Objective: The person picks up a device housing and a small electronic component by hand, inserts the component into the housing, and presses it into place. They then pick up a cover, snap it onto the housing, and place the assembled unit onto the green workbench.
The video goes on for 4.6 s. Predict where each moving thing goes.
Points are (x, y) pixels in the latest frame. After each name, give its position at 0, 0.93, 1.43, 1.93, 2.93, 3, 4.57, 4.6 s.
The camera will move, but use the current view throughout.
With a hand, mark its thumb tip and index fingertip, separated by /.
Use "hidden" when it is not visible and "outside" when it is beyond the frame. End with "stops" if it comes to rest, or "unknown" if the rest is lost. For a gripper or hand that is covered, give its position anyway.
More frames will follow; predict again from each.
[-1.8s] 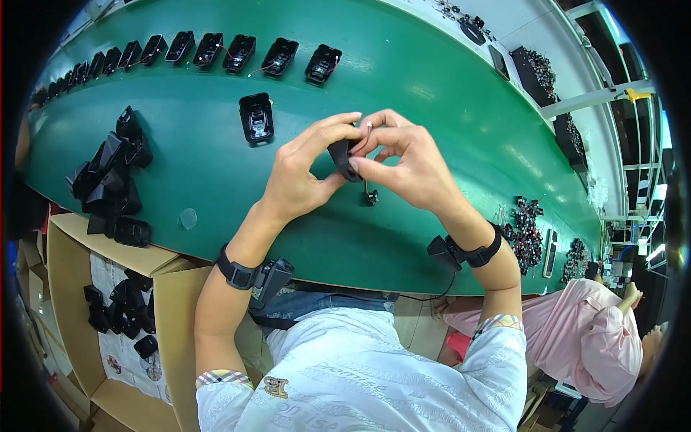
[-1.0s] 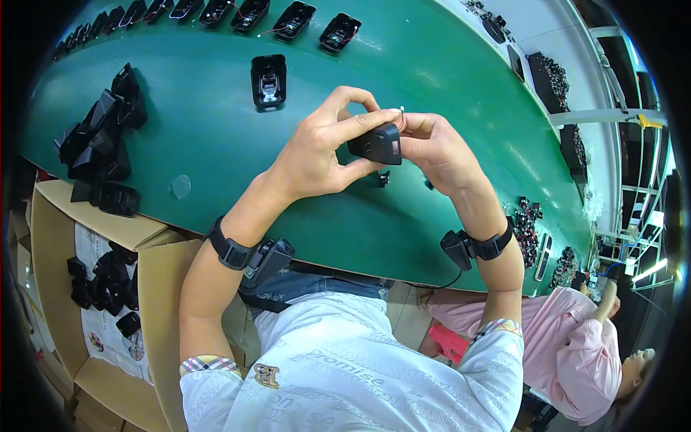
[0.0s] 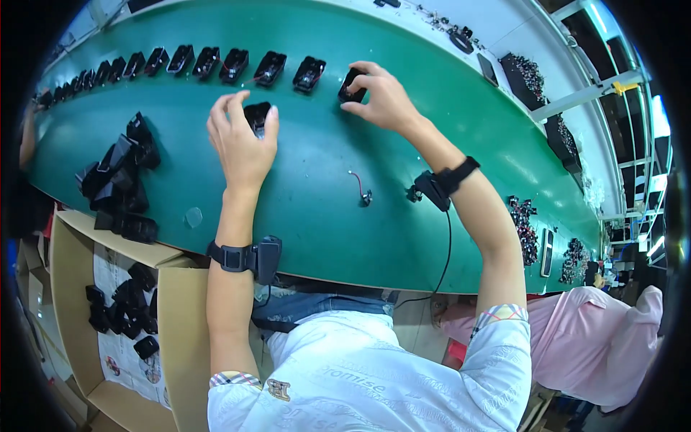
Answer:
black plastic housing: (352, 86) (366, 82) stops
black plastic housing: (257, 118) (330, 132) (351, 138) (355, 145) (362, 139) (365, 140) (369, 164) (368, 161)
small wired electronic component: (413, 194) (422, 189) (402, 160) (408, 164) (392, 152) (395, 153) (405, 168) (404, 165)
left hand: (277, 115)/(248, 92) (351, 149)/(333, 106) (360, 153)/(358, 111) (362, 160)/(366, 120) (362, 158)/(370, 108) (366, 160)/(372, 110) (373, 186)/(382, 138) (373, 185)/(379, 137)
right hand: (347, 108)/(354, 94) (411, 195)/(415, 181) (392, 167)/(390, 155) (391, 168)/(388, 148) (384, 148)/(385, 152) (387, 149)/(388, 151) (397, 170)/(400, 166) (396, 169)/(399, 165)

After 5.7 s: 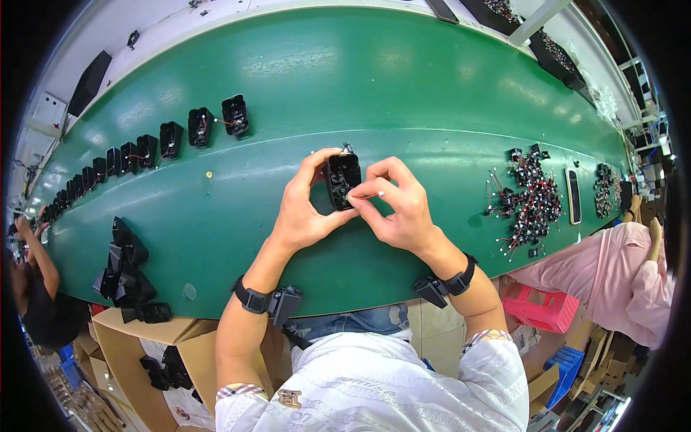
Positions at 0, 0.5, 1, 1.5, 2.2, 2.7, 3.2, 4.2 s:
black plastic housing: (342, 180) (342, 183) (346, 183) (347, 184) (349, 189) (348, 195) (333, 200) (339, 209)
small wired electronic component: (349, 197) (348, 193) (354, 183) (355, 193) (354, 202) (357, 206) hidden hidden
left hand: (357, 208)/(339, 149) (358, 209)/(340, 151) (358, 210)/(341, 151) (358, 212)/(341, 153) (360, 213)/(347, 156) (365, 226)/(354, 159) (375, 231)/(346, 161) (384, 229)/(345, 180)
right hand: (357, 198)/(358, 193) (359, 195)/(354, 183) (367, 188)/(361, 178) (361, 193)/(368, 187) (358, 205)/(359, 194) (360, 212)/(362, 203) (368, 213)/(363, 207) (372, 175)/(356, 183)

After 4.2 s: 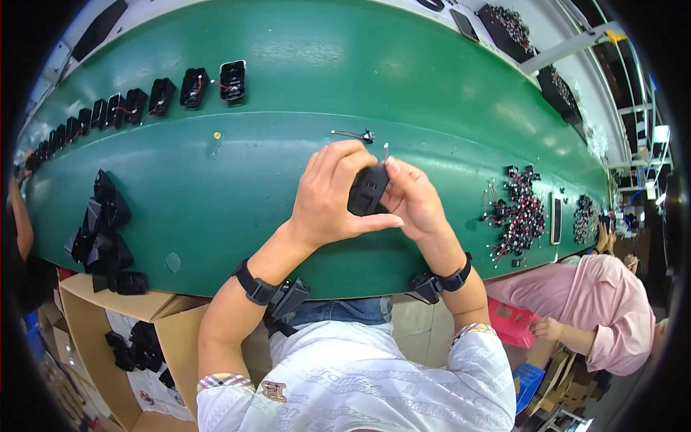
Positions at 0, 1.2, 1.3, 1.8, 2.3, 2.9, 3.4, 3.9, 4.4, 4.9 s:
black plastic housing: (368, 189) (394, 166) (392, 166) (395, 169) (345, 99) (247, 75) stops
black plastic housing: hidden hidden hidden hidden hidden hidden hidden hidden (224, 195) (320, 157)
small wired electronic component: (367, 136) (367, 136) (367, 136) (367, 136) (367, 136) (367, 136) (372, 142) (376, 141) (363, 150) (363, 171)
left hand: (399, 218)/(371, 163) (370, 186)/(378, 146) (369, 186)/(377, 145) (370, 189)/(380, 149) (332, 157)/(321, 106) (294, 214)/(265, 176) (157, 285)/(127, 277) (147, 275)/(118, 257) (215, 188)/(201, 179) (328, 159)/(323, 121)
right hand: (392, 164)/(373, 170) (405, 167)/(395, 167) (406, 167)/(396, 167) (409, 172)/(401, 169) (353, 127)/(356, 113) (319, 103)/(319, 77) (372, 146)/(372, 134) (378, 143)/(380, 141) (366, 151)/(366, 146) (372, 174)/(370, 166)

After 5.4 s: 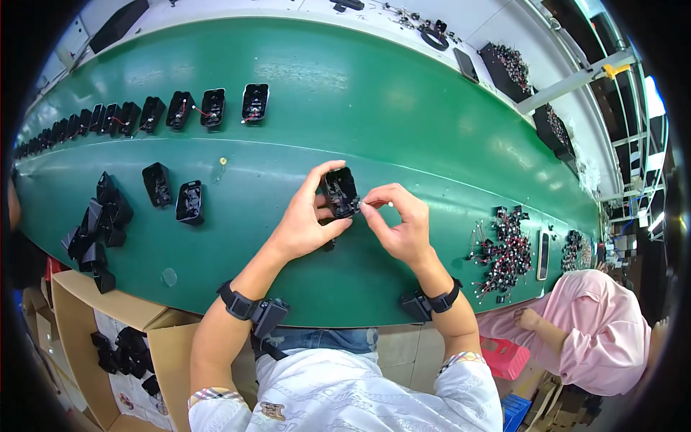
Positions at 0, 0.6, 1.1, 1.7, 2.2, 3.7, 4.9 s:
black plastic housing: (340, 192) (350, 198) (356, 200) (362, 209) (357, 203) (351, 229) (275, 103)
small wired electronic component: (355, 204) (354, 211) (352, 213) (356, 222) (350, 214) hidden hidden
left hand: (350, 223)/(342, 162) (354, 231)/(350, 172) (358, 233)/(352, 173) (360, 246)/(366, 183) (356, 240)/(353, 170) (361, 200)/(361, 213) (216, 209)/(189, 190)
right hand: (365, 207)/(367, 201) (361, 214)/(370, 213) (357, 215)/(363, 211) (360, 229)/(361, 219) (357, 241)/(355, 211) (366, 222)/(363, 231) (283, 123)/(276, 102)

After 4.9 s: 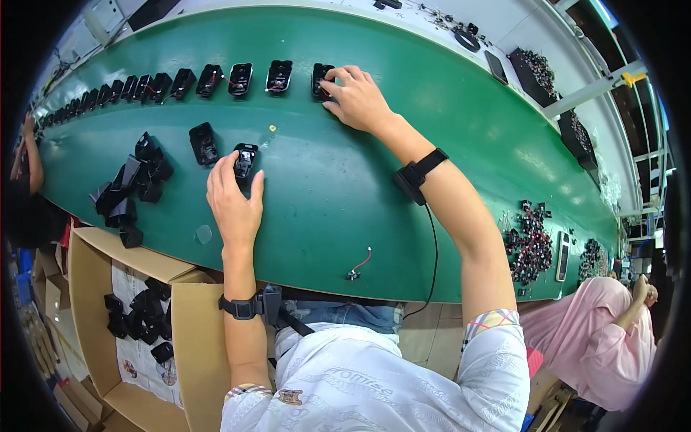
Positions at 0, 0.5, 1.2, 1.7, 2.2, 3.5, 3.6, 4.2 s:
black plastic housing: (245, 165) (267, 167) (379, 183) (360, 163) (363, 180) (372, 208) (373, 208) (378, 205)
small wired electronic component: (353, 275) (353, 275) (381, 193) (385, 232) (380, 231) (376, 221) (377, 223) (374, 217)
left hand: (258, 174)/(234, 153) (274, 178)/(253, 152) (370, 199)/(384, 165) (342, 176)/(361, 143) (343, 188)/(370, 161) (352, 212)/(390, 196) stops
right hand: (328, 103)/(323, 82) (365, 262)/(355, 250) (393, 201)/(397, 190) (403, 235)/(395, 223) (387, 238)/(380, 230) (382, 226)/(382, 217) (382, 227)/(381, 219) (378, 227)/(377, 215)

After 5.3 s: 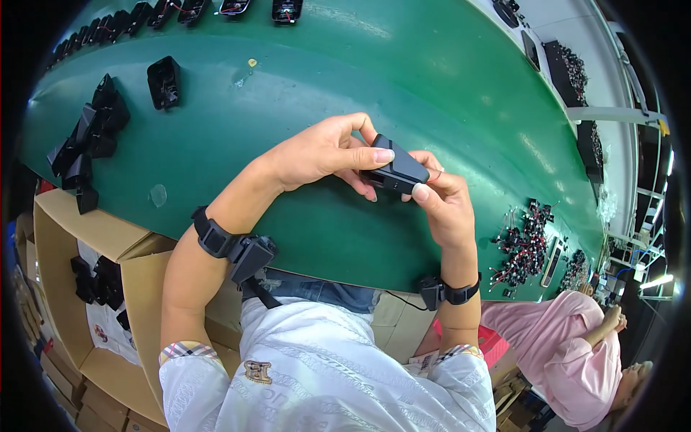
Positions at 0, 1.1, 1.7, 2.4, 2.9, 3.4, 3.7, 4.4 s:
black plastic housing: (395, 166) (355, 7) hidden hidden hidden hidden hidden hidden
black plastic housing: (164, 83) (164, 83) (164, 83) (175, 81) (182, 80) (425, 164) (428, 173) (434, 193)
pile of black plastic housings: (89, 140) (89, 140) (89, 140) (92, 144) (104, 134) (323, 144) (366, 172) (366, 174)
left hand: (391, 153)/(375, 154) (371, 112)/(363, 113) (361, 88)/(349, 84) (102, 196)/(76, 130) (116, 182)/(102, 115) (305, 194)/(307, 118) (318, 208)/(358, 131) (352, 266)/(368, 239)
right hand: (410, 191)/(402, 179) (348, 26)/(356, 17) (347, 43)/(352, 6) (129, 155)/(97, 96) (130, 158)/(97, 117) (341, 196)/(328, 126) (384, 227)/(402, 159) (474, 227)/(484, 212)

